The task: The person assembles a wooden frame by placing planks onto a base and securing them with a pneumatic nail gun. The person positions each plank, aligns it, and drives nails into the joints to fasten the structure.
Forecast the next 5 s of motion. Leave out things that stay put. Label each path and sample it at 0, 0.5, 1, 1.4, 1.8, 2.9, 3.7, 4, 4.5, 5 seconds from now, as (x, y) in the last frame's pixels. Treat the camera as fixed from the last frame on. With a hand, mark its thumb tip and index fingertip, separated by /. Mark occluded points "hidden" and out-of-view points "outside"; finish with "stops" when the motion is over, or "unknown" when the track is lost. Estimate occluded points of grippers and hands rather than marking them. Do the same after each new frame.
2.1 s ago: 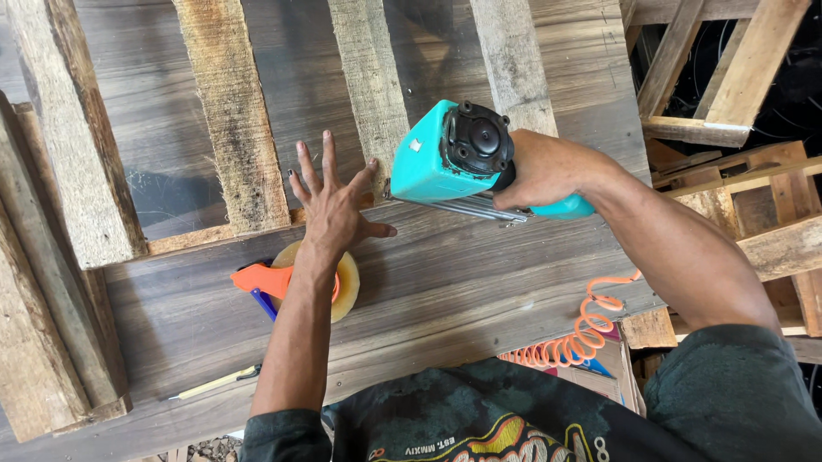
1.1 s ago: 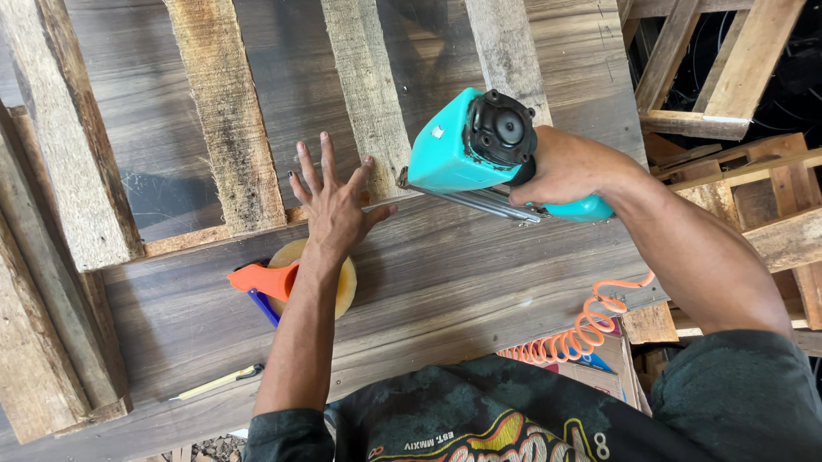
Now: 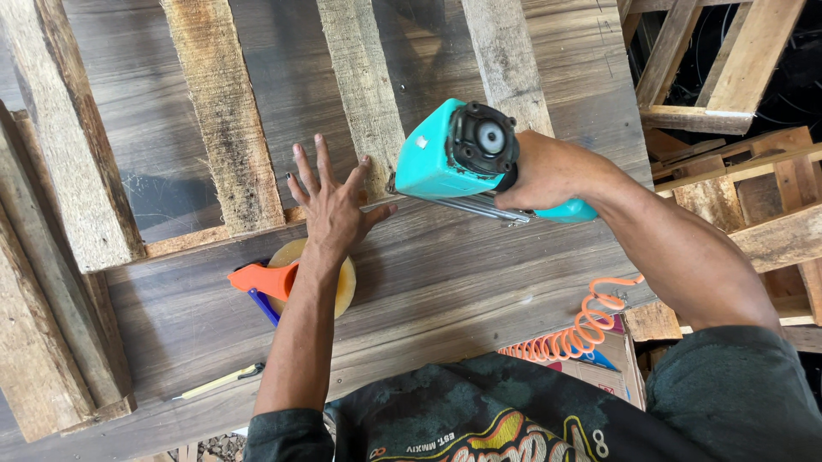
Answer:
teal pneumatic nail gun: (475, 167) (497, 162) (491, 162) (492, 164) (513, 170) (457, 251) (441, 246) (453, 239) stops
left hand: (395, 211)/(368, 161) (394, 201)/(369, 160) (397, 201)/(368, 160) (396, 201)/(369, 160) (396, 198)/(368, 160) (282, 235)/(233, 206) (288, 229)/(265, 207) (288, 230)/(263, 204) (293, 228)/(247, 190) (288, 229)/(250, 195)
right hand: (497, 201)/(492, 177) (521, 200)/(519, 186) (517, 201)/(513, 179) (509, 201)/(513, 180) (525, 211)/(522, 187) (455, 288)/(441, 244) (402, 253)/(414, 229) (309, 219)/(318, 175) (319, 219)/(328, 188) (320, 234)/(329, 188)

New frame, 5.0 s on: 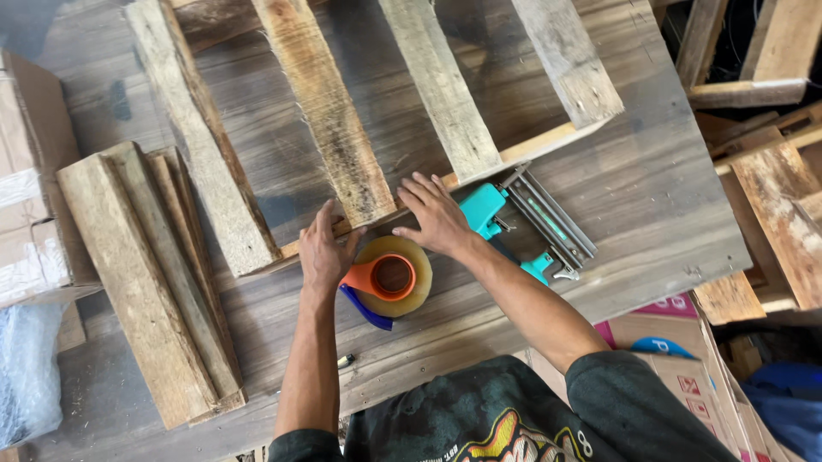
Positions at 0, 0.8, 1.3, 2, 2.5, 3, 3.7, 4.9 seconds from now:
teal pneumatic nail gun: (520, 227) (510, 234) (531, 228) (453, 167) (451, 162) (454, 169) (452, 166) (403, 190)
left hand: (365, 231)/(333, 202) (371, 229)/(334, 203) (369, 224)/(347, 195) (370, 226)/(347, 196) (368, 228)/(346, 198) (369, 229)/(346, 199) (371, 257)/(345, 199) (369, 257)/(347, 199)
right hand: (394, 232)/(398, 191) (481, 271)/(505, 227) (543, 277)/(552, 257) (473, 195)/(476, 178) (475, 189)/(474, 176) (479, 202)/(479, 183) (472, 198)/(476, 185) (421, 224)/(424, 198)

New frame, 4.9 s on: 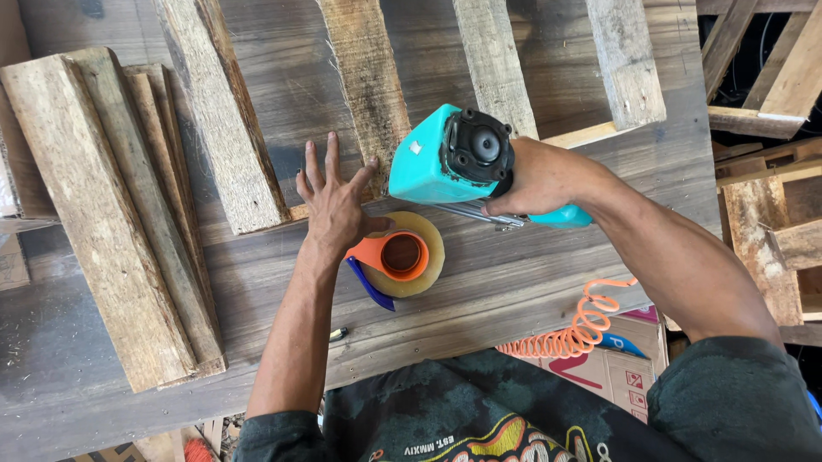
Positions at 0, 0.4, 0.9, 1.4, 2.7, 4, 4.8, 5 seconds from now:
teal pneumatic nail gun: (469, 167) (481, 160) (483, 166) (484, 167) (504, 169) (647, 239) (664, 233) (656, 241)
left hand: (393, 230)/(377, 163) (393, 221)/(376, 161) (393, 212)/(375, 162) (393, 212)/(375, 162) (397, 196)/(374, 161) (583, 232)/(568, 201) (572, 215)/(556, 178) (478, 200)/(452, 169)
right hand: (477, 207)/(476, 178) (492, 199)/(489, 173) (494, 207)/(494, 190) (494, 202)/(496, 182) (507, 208)/(511, 192) (623, 265)/(629, 224) (620, 246)/(644, 224) (586, 236)/(602, 211)

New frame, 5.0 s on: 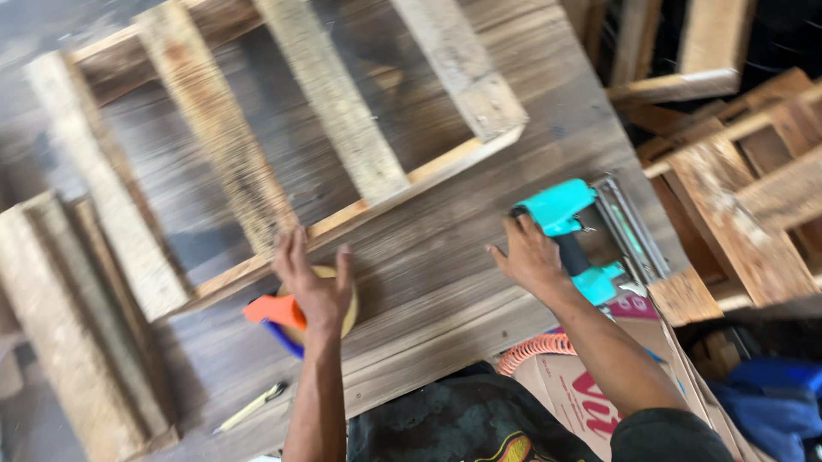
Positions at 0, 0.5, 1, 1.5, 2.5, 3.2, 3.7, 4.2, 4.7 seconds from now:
slatted wooden frame: (276, 115) (276, 115) (265, 108) (248, 88) (174, 82) (185, 50) (153, 32) (132, 34) (171, 14)
left hand: (346, 248)/(302, 228) (192, 296)/(141, 303) (169, 258)/(168, 269) (206, 246)/(203, 259) (206, 238)/(229, 242) (189, 216)/(182, 224) (177, 206)/(162, 218) (197, 218)/(181, 232) (289, 199)/(264, 202)
right hand: (493, 251)/(504, 223) (310, 297)/(326, 239) (270, 271)/(312, 222) (277, 219)/(311, 166) (195, 272)/(199, 196) (267, 243)/(236, 195) (273, 241)/(244, 187) (250, 249)/(244, 184) (310, 268)/(303, 163)

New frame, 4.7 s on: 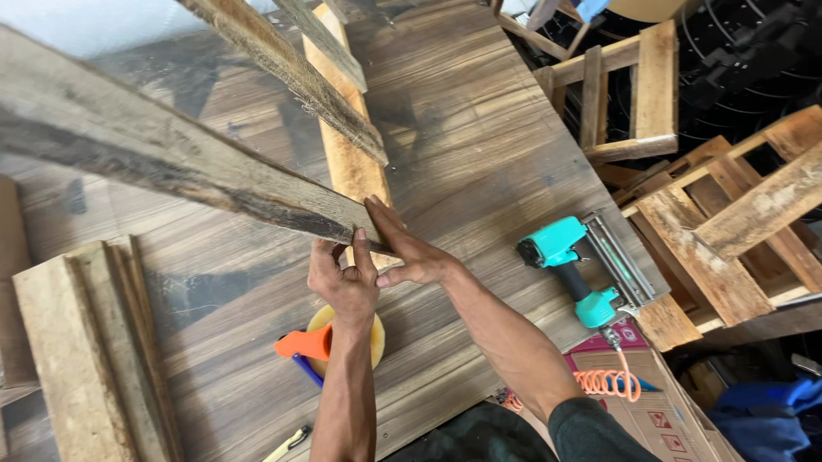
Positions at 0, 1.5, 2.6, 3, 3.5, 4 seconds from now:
slatted wooden frame: (270, 83) (422, 125) (337, 142) (350, 145) stops
wide pale wooden plank: (71, 372) (71, 372) (71, 372) (71, 372) (80, 402) (137, 297)
left hand: (361, 230)/(341, 232) (430, 259)/(407, 215) (373, 279)/(343, 247) (292, 296)/(260, 292) (163, 447)/outside (163, 421)/(82, 416)
right hand: (376, 291)/(364, 203) (445, 242)/(446, 237) (388, 267)/(397, 289) (355, 257)/(363, 272) (259, 349)/(250, 332) (230, 323)/(245, 283)

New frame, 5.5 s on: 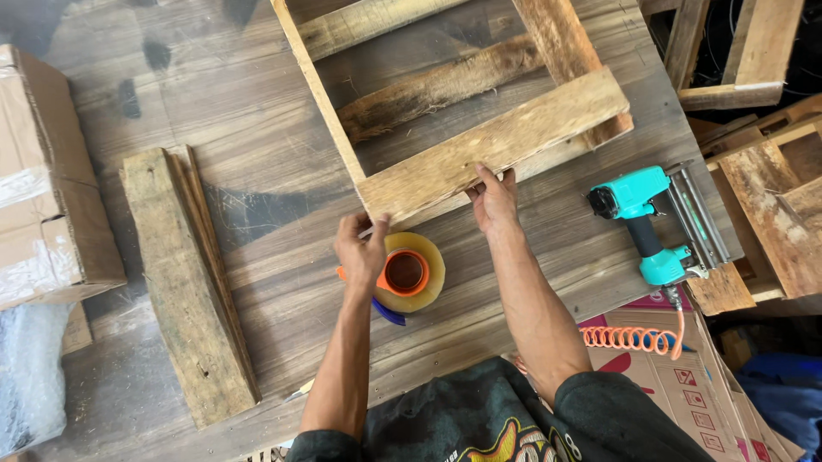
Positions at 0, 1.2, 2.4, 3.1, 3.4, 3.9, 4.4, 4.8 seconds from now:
left hand: (384, 217)/(371, 215) (401, 237)/(379, 210) (396, 235)/(375, 207) (497, 201)/(466, 138) (466, 186)/(415, 155) (367, 212)/(366, 211) (379, 200)/(354, 187) (573, 210)/(569, 188)
right hand: (475, 166)/(497, 161) (405, 230)/(385, 198) (403, 230)/(382, 196) (536, 174)/(563, 131) (572, 151)/(605, 109) (438, 212)/(432, 174) (422, 220)/(418, 182) (601, 223)/(654, 189)

